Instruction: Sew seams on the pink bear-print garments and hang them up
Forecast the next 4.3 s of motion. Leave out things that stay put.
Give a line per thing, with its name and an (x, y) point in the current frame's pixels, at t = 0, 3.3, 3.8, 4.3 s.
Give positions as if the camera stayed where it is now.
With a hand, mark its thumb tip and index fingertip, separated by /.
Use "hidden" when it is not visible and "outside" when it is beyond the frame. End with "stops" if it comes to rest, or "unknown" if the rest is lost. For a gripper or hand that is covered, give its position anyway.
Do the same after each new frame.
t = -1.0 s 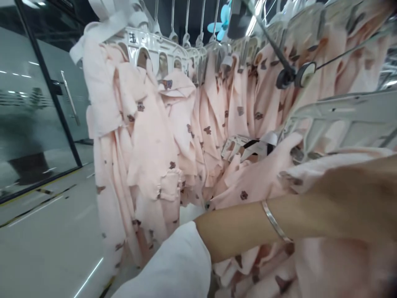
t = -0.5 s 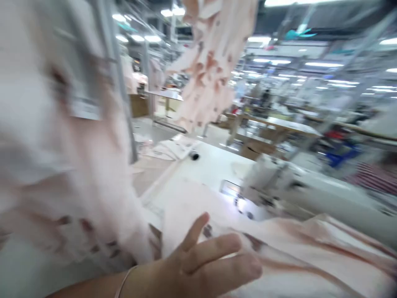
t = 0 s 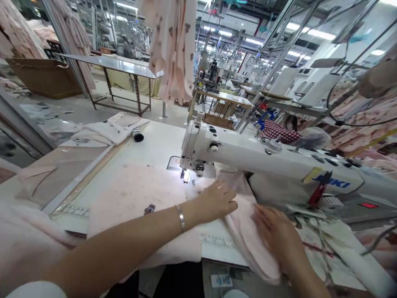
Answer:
pink bear-print garment: (141, 207) (149, 216) (145, 206) (146, 215)
long pink fabric piece: (248, 225) (213, 206) stops
left hand: (224, 207)/(227, 210) (180, 198)/(184, 182) (180, 217)/(179, 204) (174, 196)/(180, 178)

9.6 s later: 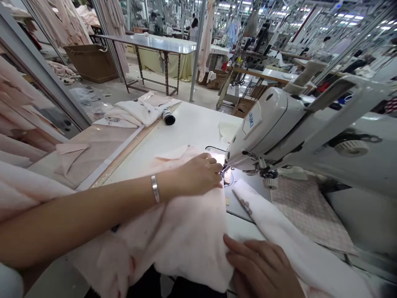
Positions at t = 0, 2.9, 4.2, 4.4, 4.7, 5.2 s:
pink bear-print garment: (177, 222) (119, 232) (153, 208) (152, 216) (156, 212) (153, 211)
right hand: (241, 265)/(231, 262) (198, 294)/(238, 226) (227, 241)/(229, 235) (227, 239)/(227, 226) (271, 250)/(270, 247) (188, 266)/(194, 275)

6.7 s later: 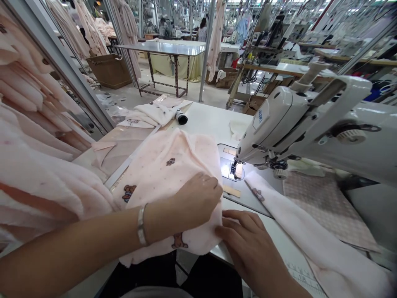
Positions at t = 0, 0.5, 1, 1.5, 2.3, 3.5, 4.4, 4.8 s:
pink bear-print garment: (174, 186) (179, 190) (184, 194) (186, 176) (174, 163) (170, 165) (171, 161) (176, 157)
left hand: (215, 197)/(220, 191) (231, 194)/(233, 175) (226, 188)/(229, 185) (229, 164)/(227, 164) (184, 181)/(191, 168) (224, 191)/(228, 184) (229, 183)/(231, 179) (220, 164)/(221, 167)
right hand: (229, 231)/(217, 233) (239, 206)/(229, 208) (240, 212)/(232, 210) (237, 185)/(233, 182) (191, 149)/(185, 140) (246, 189)/(244, 184) (251, 176)/(252, 177) (246, 176)/(250, 177)

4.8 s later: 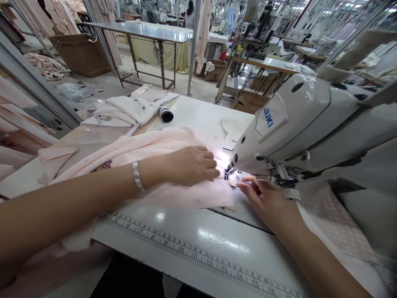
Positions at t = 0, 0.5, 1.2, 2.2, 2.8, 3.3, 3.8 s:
pink bear-print garment: (158, 166) (185, 226) (187, 220) (179, 184) (133, 190) (66, 198) hidden
left hand: (212, 173)/(213, 175) (225, 208)/(226, 197) (220, 192)/(223, 175) (225, 189)/(221, 166) unknown
right hand: (241, 184)/(244, 183) (259, 191)/(256, 193) (234, 205)/(234, 181) unknown

